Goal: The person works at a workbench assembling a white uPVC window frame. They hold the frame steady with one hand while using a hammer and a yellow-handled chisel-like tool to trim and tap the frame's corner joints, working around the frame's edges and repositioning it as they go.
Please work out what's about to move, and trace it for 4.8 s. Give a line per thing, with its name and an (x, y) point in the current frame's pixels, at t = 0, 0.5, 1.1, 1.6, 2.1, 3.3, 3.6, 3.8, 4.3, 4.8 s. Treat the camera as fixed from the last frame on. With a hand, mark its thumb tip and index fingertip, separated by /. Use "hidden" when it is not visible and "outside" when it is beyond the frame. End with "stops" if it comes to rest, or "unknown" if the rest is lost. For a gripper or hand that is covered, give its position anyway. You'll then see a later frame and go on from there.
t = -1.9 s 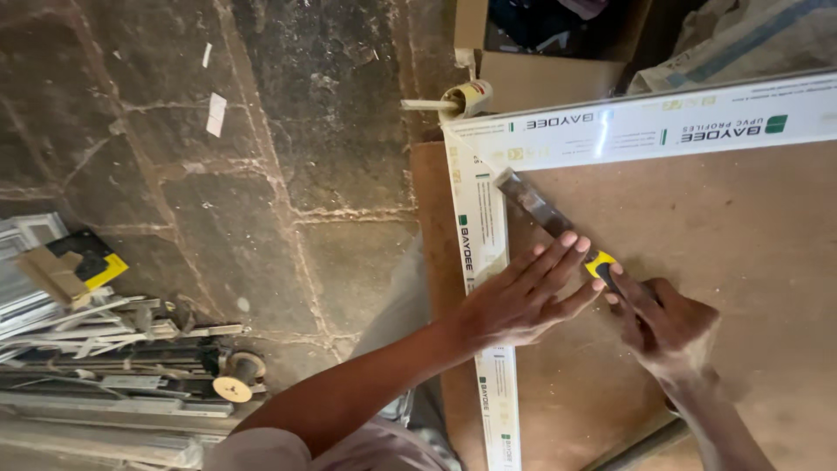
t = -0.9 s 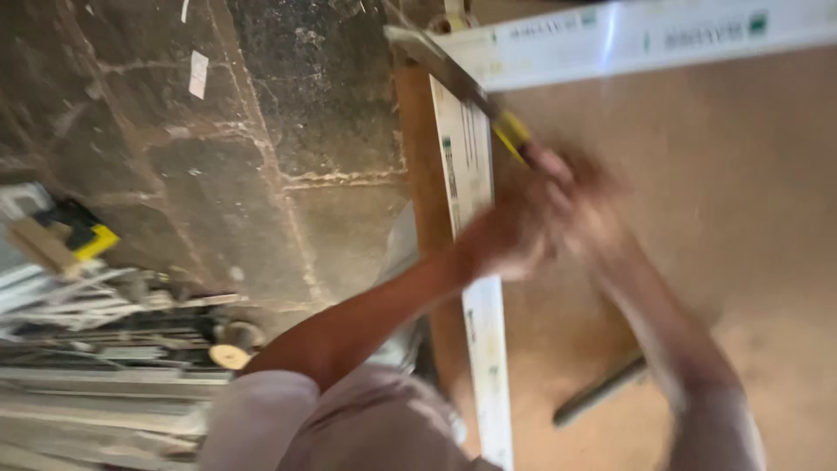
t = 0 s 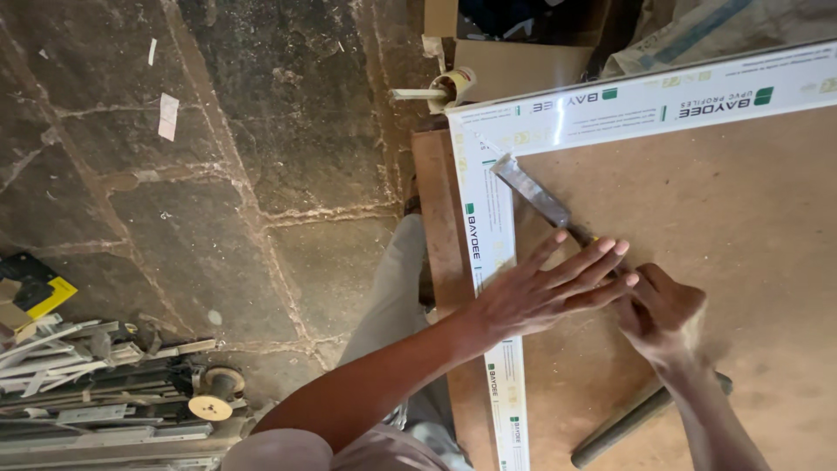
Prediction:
yellow-handled chisel: (578, 235) (574, 227) (522, 163) (584, 224) (555, 203) (661, 236) (655, 241) (650, 242) (640, 206) (521, 422)
white uPVC window frame: (526, 126) (526, 126) (526, 126) (526, 126) (526, 126) (526, 126) (526, 126) (538, 130) (535, 113) (732, 336)
left hand: (582, 292)/(629, 283) (585, 286)/(638, 276) (577, 283)/(595, 238) (591, 301)/(621, 276) (546, 276)/(562, 244) (540, 222)/(514, 158) (447, 113)/(413, 54) (493, 154)/(463, 95) (498, 135)/(470, 89) (522, 90)/(484, 36)
right hand: (619, 280)/(623, 279) (613, 271)/(623, 273) (561, 220)/(553, 185) (627, 264)/(621, 244) (593, 254)/(597, 224) (655, 277)/(687, 257) (648, 280)/(685, 263) (644, 280)/(680, 264) (637, 253)/(669, 235) (496, 444)/(486, 431)

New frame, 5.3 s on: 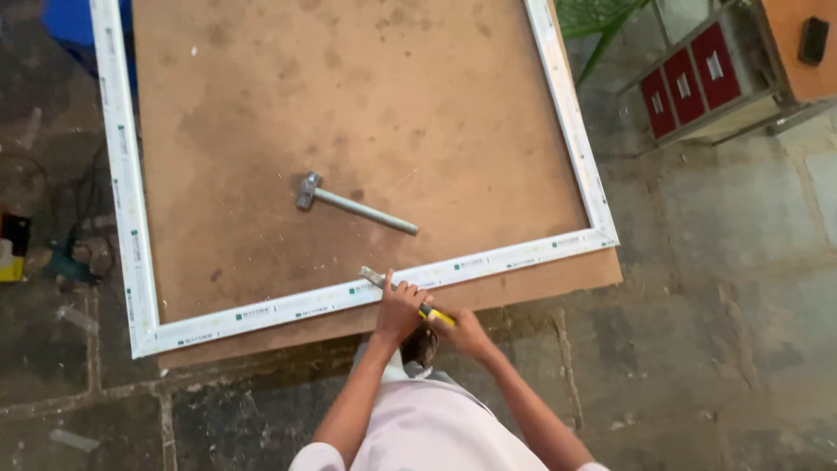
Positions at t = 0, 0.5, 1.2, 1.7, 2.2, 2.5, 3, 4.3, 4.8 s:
yellow-handled chisel: (416, 304) (428, 296) (566, 259) (590, 286) (645, 245) (612, 229) (597, 233) (589, 241) (592, 236)
steel hammer: (351, 207) (341, 203) (626, 220) (713, 260) (685, 215) (642, 195) (621, 192) (659, 229) (716, 183)
white uPVC window frame: (353, 137) (353, 137) (353, 137) (353, 137) (353, 137) (353, 137) (353, 137) (353, 137) (519, 306)
left hand: (425, 300)/(424, 296) (453, 283)/(450, 275) (582, 252)/(565, 245) (603, 277)/(588, 269) (652, 252)/(645, 238) (622, 233)/(613, 215) (613, 228)/(590, 205) (596, 241)/(576, 222) (596, 239)/(578, 220)
right hand: (434, 311)/(433, 306) (361, 224)/(371, 196) (627, 240)/(623, 238) (696, 266)/(715, 278) (680, 221)/(664, 219) (639, 203)/(628, 204) (617, 199)/(610, 202) (645, 215)/(646, 228) (710, 162)/(707, 179)

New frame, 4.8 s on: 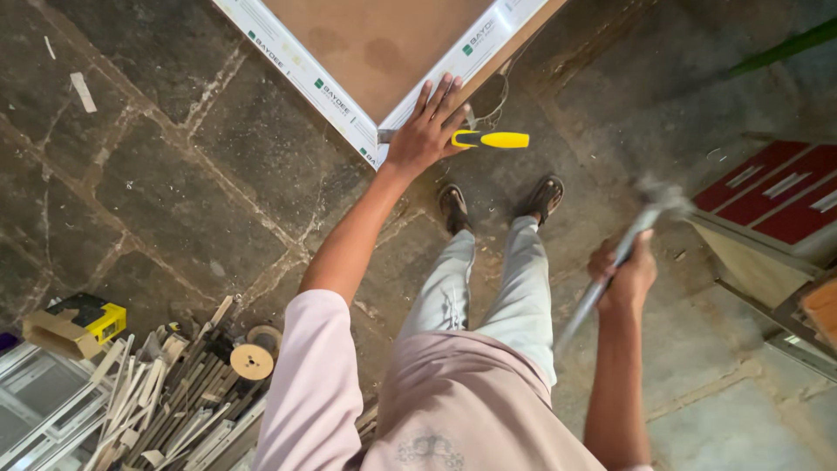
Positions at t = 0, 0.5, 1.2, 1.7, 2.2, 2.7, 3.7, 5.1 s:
yellow-handled chisel: (456, 139) (442, 142) (450, 150) (451, 147) (450, 156) (452, 155) (457, 158) (388, 190)
steel hammer: (620, 255) (553, 253) (554, 270) (547, 232) (530, 287) (529, 285) (531, 286) (550, 268)
left hand: (460, 150)/(464, 105) (455, 158)/(461, 108) (463, 163)/(463, 118) (462, 161)/(463, 113) (463, 169)/(463, 126) (462, 163)/(445, 137) (467, 168)/(445, 146) (395, 192)/(382, 188)
right hand: (646, 229)/(617, 239) (564, 232)/(550, 240) (569, 245)/(549, 250) (574, 209)/(554, 216) (536, 260)/(525, 273) (538, 258)/(523, 268) (537, 260)/(526, 273) (533, 248)/(533, 260)

